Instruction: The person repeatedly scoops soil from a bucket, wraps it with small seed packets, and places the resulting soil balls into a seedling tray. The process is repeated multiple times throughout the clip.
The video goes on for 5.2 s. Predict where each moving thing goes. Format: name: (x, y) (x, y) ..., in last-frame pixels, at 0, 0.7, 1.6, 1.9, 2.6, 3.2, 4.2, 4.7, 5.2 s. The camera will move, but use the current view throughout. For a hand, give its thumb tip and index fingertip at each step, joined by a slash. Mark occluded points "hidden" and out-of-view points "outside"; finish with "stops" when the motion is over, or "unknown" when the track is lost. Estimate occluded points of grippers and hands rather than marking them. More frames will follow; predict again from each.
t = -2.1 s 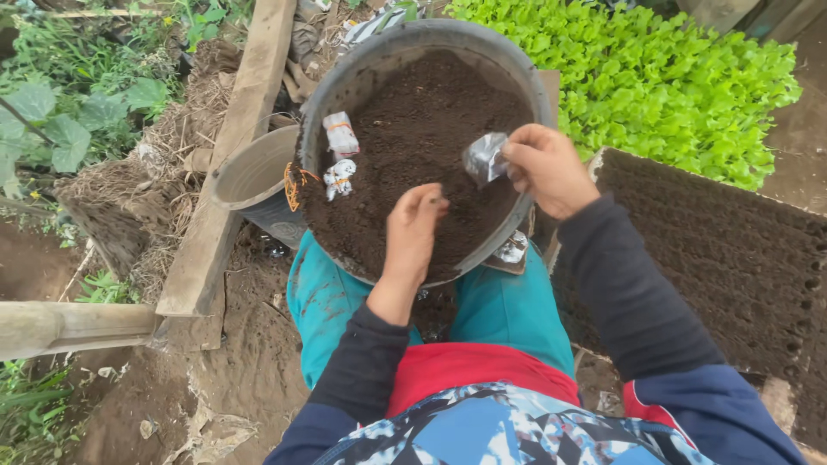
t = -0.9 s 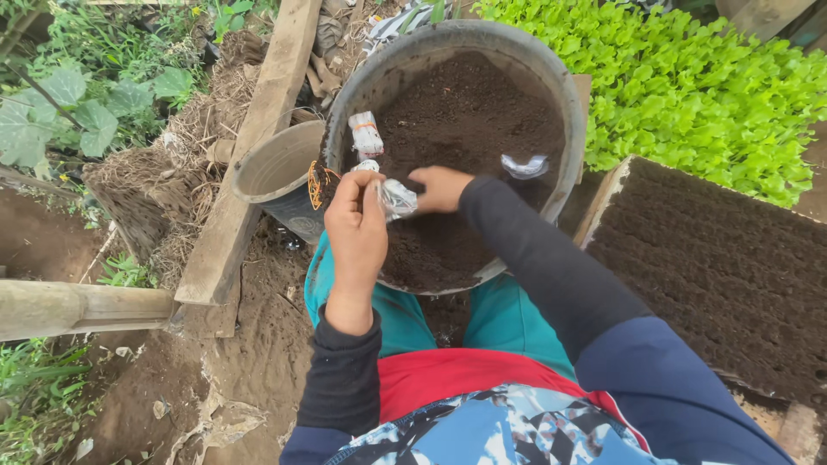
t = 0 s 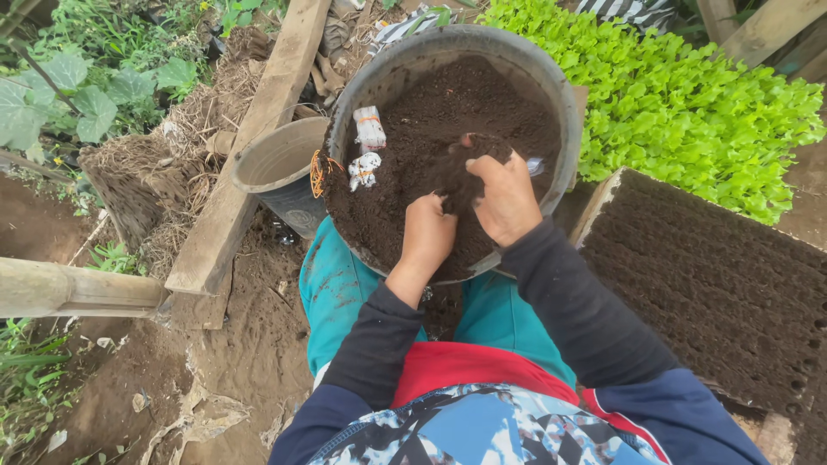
small clear plastic seedling bag: (451, 200) (454, 208) (435, 210) (435, 204) (684, 266) (659, 383) hidden hidden hidden
small clear plastic seedling bag: hidden hidden hidden hidden hidden hidden hidden (518, 149) (474, 205)
left hand: (449, 210)/(460, 206) (429, 177)/(450, 186) (390, 191)/(429, 196) (387, 179)/(430, 176) (452, 192)/(460, 208) (474, 219)/(464, 231) (442, 203)/(445, 214) (444, 194)/(452, 206) (474, 196)/(473, 206)
right hand: (458, 160)/(458, 135) (464, 218)/(456, 208) (438, 147)/(454, 133) (442, 171)/(457, 155) (676, 281)/(703, 273) (658, 394)/(659, 391) (604, 191)/(595, 185) (530, 156)/(532, 154) (492, 201)/(492, 185)

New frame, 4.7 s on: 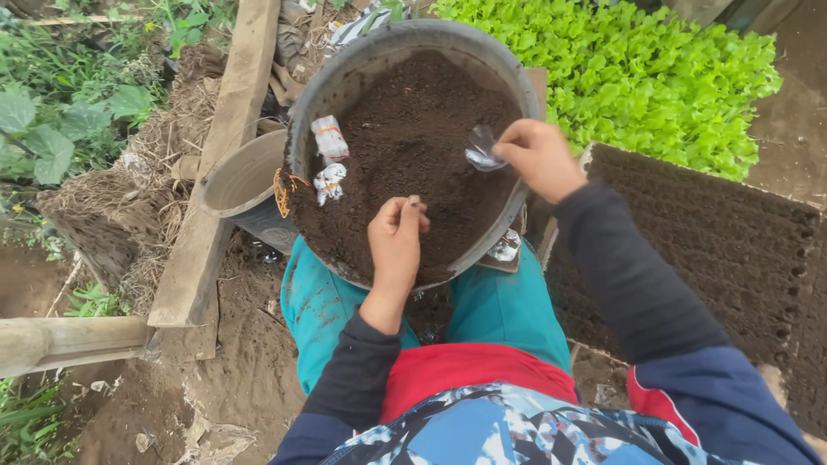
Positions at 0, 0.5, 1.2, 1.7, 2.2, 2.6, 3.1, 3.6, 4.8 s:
small clear plastic seedling bag: (482, 143) (445, 207) (389, 199) (370, 205) (415, 202) (419, 203) (413, 214) (394, 211) (569, 197)
left hand: (413, 199)/(424, 210) (444, 197)/(444, 207) (366, 188)/(369, 176) (352, 193)/(362, 182) (414, 218)/(428, 204) (421, 206)/(436, 198) (385, 184)/(411, 194) (362, 179)/(380, 200) (412, 184)/(422, 192)
right hand: (495, 149)/(497, 146) (462, 200)/(460, 184) (394, 254)/(379, 237) (400, 217)/(389, 201) (416, 152)/(415, 130) (445, 187)/(431, 173) (432, 230)/(420, 202) (410, 185)/(411, 166) (570, 207)/(589, 193)

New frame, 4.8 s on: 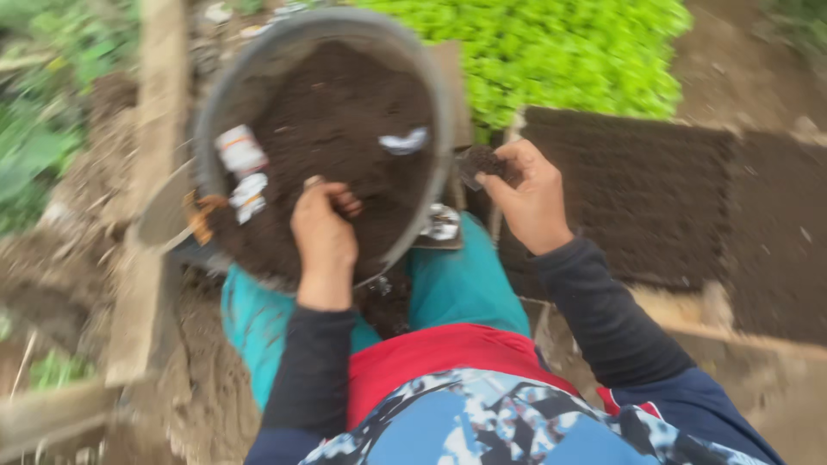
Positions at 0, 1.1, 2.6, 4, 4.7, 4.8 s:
small clear plastic seedling bag: (478, 165) (609, 282) hidden hidden hidden hidden
small clear plastic seedling bag: hidden hidden (364, 163) (291, 211) (335, 193) (336, 193)
left hand: (328, 182)/(340, 188) (363, 210)/(369, 222) (360, 178)/(359, 179) (282, 200)/(279, 178) (339, 191)/(350, 184) (347, 189)/(355, 185)
right hand: (481, 175)/(495, 157) (610, 290)/(614, 279) (385, 159)/(387, 158) (305, 143)/(301, 132) (330, 167)/(320, 141) (357, 179)/(335, 176)

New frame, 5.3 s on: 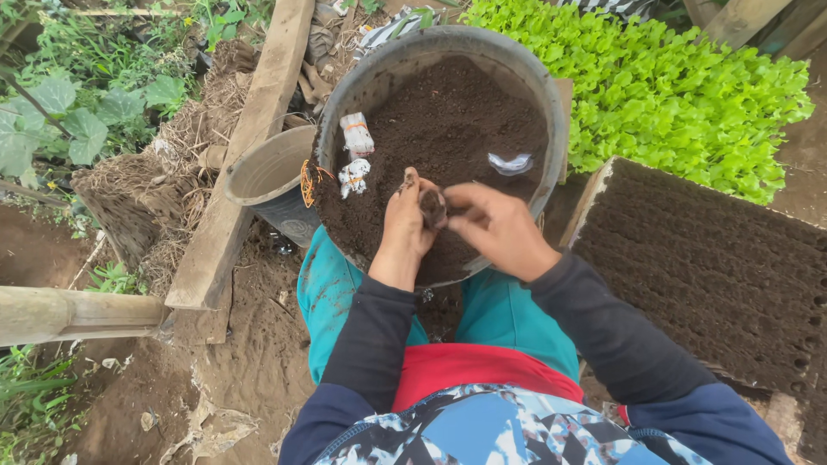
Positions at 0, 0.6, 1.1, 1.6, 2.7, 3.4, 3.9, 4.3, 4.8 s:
small clear plastic seedling bag: (433, 207) (428, 210) (446, 196) (701, 280) hidden hidden hidden hidden hidden
small clear plastic seedling bag: hidden hidden hidden hidden hidden hidden (476, 189) (451, 205) (391, 198)
left hand: (408, 170)/(435, 190) (380, 184)/(420, 194) (396, 181)/(432, 185) (470, 199)/(476, 210) (472, 214)/(471, 226) (439, 205)/(440, 216) (474, 202)/(476, 202) (438, 197)/(449, 205) (371, 191)/(371, 181)
right hand: (449, 223)/(444, 191) (435, 151)/(450, 131) (437, 206)/(456, 178) (694, 292)/(717, 285) (686, 327)/(689, 325) (513, 166)/(517, 163) (497, 182)/(493, 182) (457, 226)/(456, 191) (413, 220)/(404, 209)

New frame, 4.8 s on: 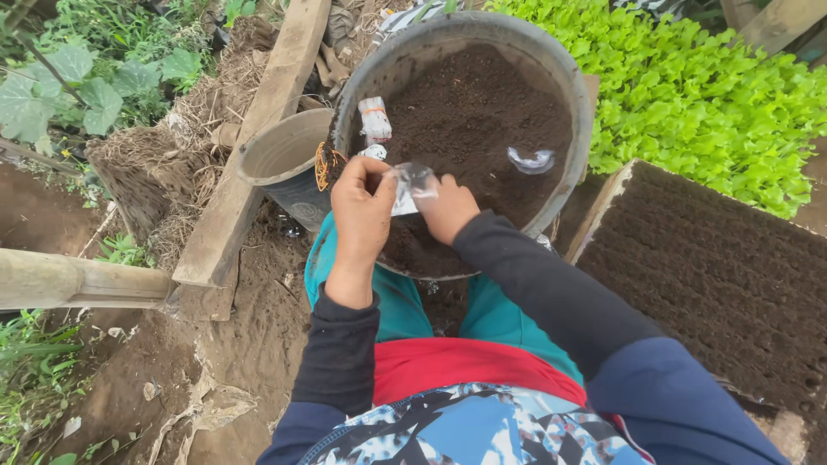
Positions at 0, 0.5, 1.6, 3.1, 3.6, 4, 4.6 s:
small clear plastic seedling bag: (411, 187) (423, 189) (447, 200) (454, 200) (431, 207) (422, 200) (426, 199)
left hand: (390, 178)/(392, 168) (422, 189)/(430, 181) (439, 197)/(459, 183) (446, 200)/(461, 183) (419, 167)/(427, 184) (382, 169)/(415, 180) (376, 171)/(410, 177)
right hand: (429, 211)/(421, 199) (451, 135)/(457, 121) (471, 231)/(467, 224) (474, 216)/(465, 213) (464, 175)/(466, 169) (441, 161)/(446, 141) (429, 158)/(429, 138)

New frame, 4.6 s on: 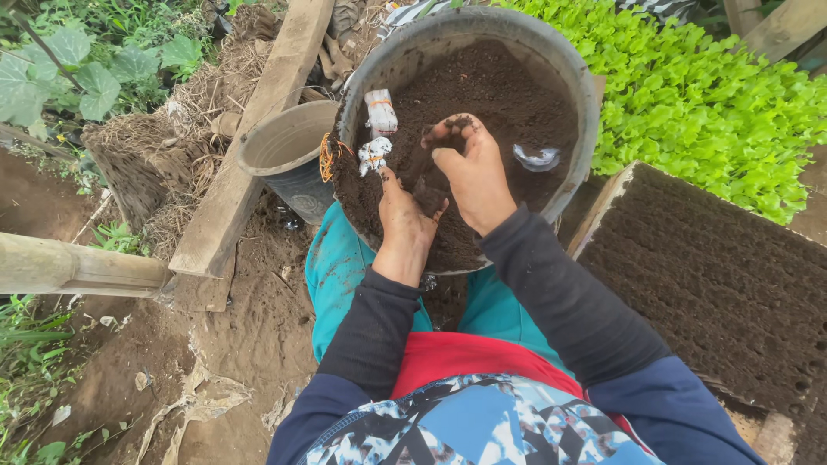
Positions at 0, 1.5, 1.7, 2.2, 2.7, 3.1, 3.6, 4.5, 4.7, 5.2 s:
small clear plastic seedling bag: (430, 195) (497, 186) (639, 209) (723, 391) (676, 389) (674, 386) hidden hidden hidden hidden
small clear plastic seedling bag: hidden hidden hidden hidden hidden hidden hidden (529, 154) (492, 171) (473, 193)
left hand: (381, 166)/(414, 173) (426, 150)/(466, 162) (479, 164)/(486, 180) (501, 213)/(492, 220) (498, 214)/(481, 222) (483, 214)/(477, 223) (482, 204)/(482, 213) (489, 177)/(492, 175) (491, 184)/(490, 185) (461, 190)/(466, 192)
right hand: (436, 154)/(437, 133) (497, 196)/(508, 168) (640, 226)/(663, 208) (713, 386)/(731, 391) (670, 394)/(674, 392) (674, 400)/(679, 388) (682, 310)/(679, 305) (550, 147)/(558, 144) (520, 174)/(523, 172) (483, 195)/(477, 182)

